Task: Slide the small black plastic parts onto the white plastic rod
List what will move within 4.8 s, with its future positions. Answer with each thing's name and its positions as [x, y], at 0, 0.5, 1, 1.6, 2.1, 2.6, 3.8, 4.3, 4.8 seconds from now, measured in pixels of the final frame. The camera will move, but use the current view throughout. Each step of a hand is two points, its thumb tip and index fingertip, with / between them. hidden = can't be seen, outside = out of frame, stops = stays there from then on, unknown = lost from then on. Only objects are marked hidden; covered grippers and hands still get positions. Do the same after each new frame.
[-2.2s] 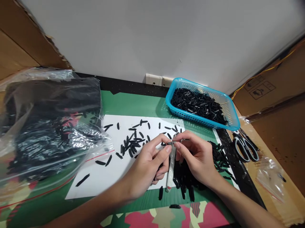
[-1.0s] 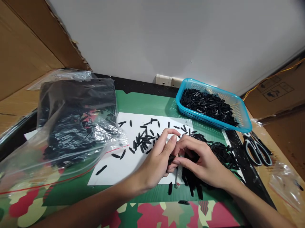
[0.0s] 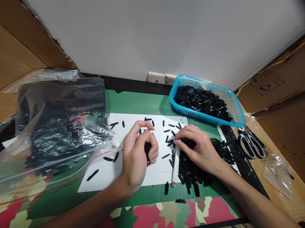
handful of small black plastic parts: [148, 150] [156, 154] [162, 151] hidden hidden hidden [161, 161] [162, 168] [161, 160]
small black plastic part: [172, 142] [172, 143] [176, 143] [174, 141] [174, 141] [175, 143] [192, 120] hidden hidden
left hand: [152, 129]/[151, 131] [163, 134]/[163, 139] [174, 142]/[169, 157] [172, 139]/[166, 157] [170, 140]/[169, 156] [172, 140]/[169, 157] [164, 137]/[171, 141] [162, 140]/[173, 139] [169, 135]/[170, 151]
right hand: [175, 142]/[175, 144] [176, 144]/[176, 147] [178, 144]/[176, 142] [178, 144]/[177, 141] [178, 145]/[178, 141] [178, 144]/[177, 143] [195, 124]/[193, 119] [166, 160]/[165, 160] [177, 144]/[176, 145]

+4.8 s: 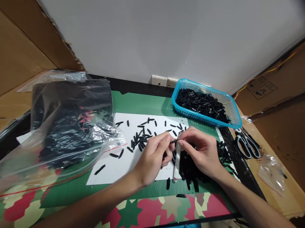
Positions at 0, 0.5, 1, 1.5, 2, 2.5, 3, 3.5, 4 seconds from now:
left hand: [173, 133]/[172, 147] [173, 135]/[170, 147] [171, 135]/[168, 150] [174, 140]/[172, 151] [175, 139]/[173, 150] [180, 143]/[175, 149] [162, 127]/[170, 129] [159, 130]/[172, 135] [173, 132]/[167, 148]
right hand: [179, 141]/[178, 142] [177, 142]/[177, 141] [179, 142]/[179, 141] [179, 140]/[180, 140] [183, 136]/[177, 137] [181, 137]/[179, 139] [186, 130]/[181, 127] [163, 162]/[165, 164] [177, 137]/[176, 142]

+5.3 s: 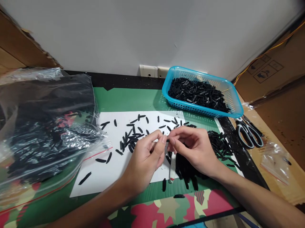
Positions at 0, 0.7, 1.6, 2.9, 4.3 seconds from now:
left hand: [168, 136]/[162, 153] [169, 136]/[164, 154] [147, 130]/[167, 137] [166, 137]/[163, 151] [154, 130]/[164, 129]
right hand: [166, 144]/[166, 142] [168, 143]/[169, 145] [155, 177]/[155, 172] [170, 137]/[170, 139] [158, 160]/[156, 163]

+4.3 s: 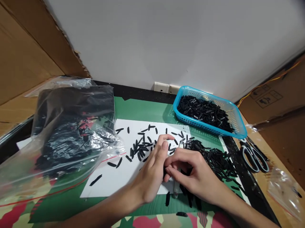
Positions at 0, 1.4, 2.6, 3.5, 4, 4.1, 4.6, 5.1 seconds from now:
handful of small black plastic parts: [165, 171] [166, 162] hidden hidden [163, 159] [161, 158] [164, 159] [164, 163]
left hand: [167, 139]/[173, 140] [175, 140]/[171, 158] [174, 147]/[167, 161] [177, 144]/[163, 164] [171, 140]/[172, 157] [169, 139]/[174, 148] [168, 138]/[169, 136] [172, 141]/[171, 157]
right hand: [168, 168]/[165, 171] [174, 150]/[176, 151] [180, 155]/[180, 156] [181, 153]/[181, 160] [203, 132]/[203, 138] [208, 119]/[206, 120] [168, 159]/[163, 156] [180, 146]/[178, 148]

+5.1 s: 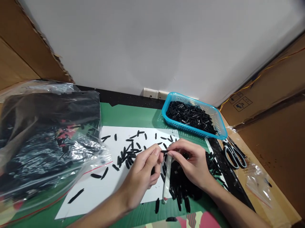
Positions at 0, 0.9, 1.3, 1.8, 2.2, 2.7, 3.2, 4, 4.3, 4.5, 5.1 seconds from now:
left hand: [161, 148]/[161, 164] [164, 150]/[153, 169] [165, 150]/[153, 172] [157, 147]/[158, 165] [153, 143]/[164, 153] [161, 146]/[166, 153] [161, 149]/[160, 166] [164, 147]/[158, 165] [161, 148]/[158, 163] [162, 148]/[158, 161] [163, 150]/[160, 164]
right hand: [168, 151]/[167, 154] [170, 157]/[165, 157] [170, 158]/[167, 159] [194, 124]/[195, 119] [160, 169]/[155, 166] [159, 173]/[159, 176] [168, 153]/[168, 156] [167, 155]/[166, 156] [168, 156]/[166, 156] [168, 155]/[166, 155] [167, 157]/[165, 162]

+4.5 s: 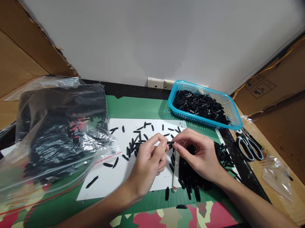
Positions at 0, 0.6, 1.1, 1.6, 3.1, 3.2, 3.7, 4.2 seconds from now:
small black plastic part: [170, 143] [171, 146] [170, 149] [173, 147] [173, 144] [173, 145] [171, 149] [170, 149]
left hand: [168, 138]/[165, 152] [170, 140]/[166, 154] [169, 145]/[167, 158] [170, 143]/[168, 158] [168, 144]/[169, 151] [168, 144]/[168, 154] [169, 143]/[169, 156] [169, 143]/[168, 156]
right hand: [175, 145]/[173, 145] [174, 148]/[172, 152] [172, 151]/[169, 161] [176, 152]/[184, 166] [177, 148]/[177, 150] [177, 149]/[177, 151] [174, 155]/[173, 162] [169, 155]/[171, 163]

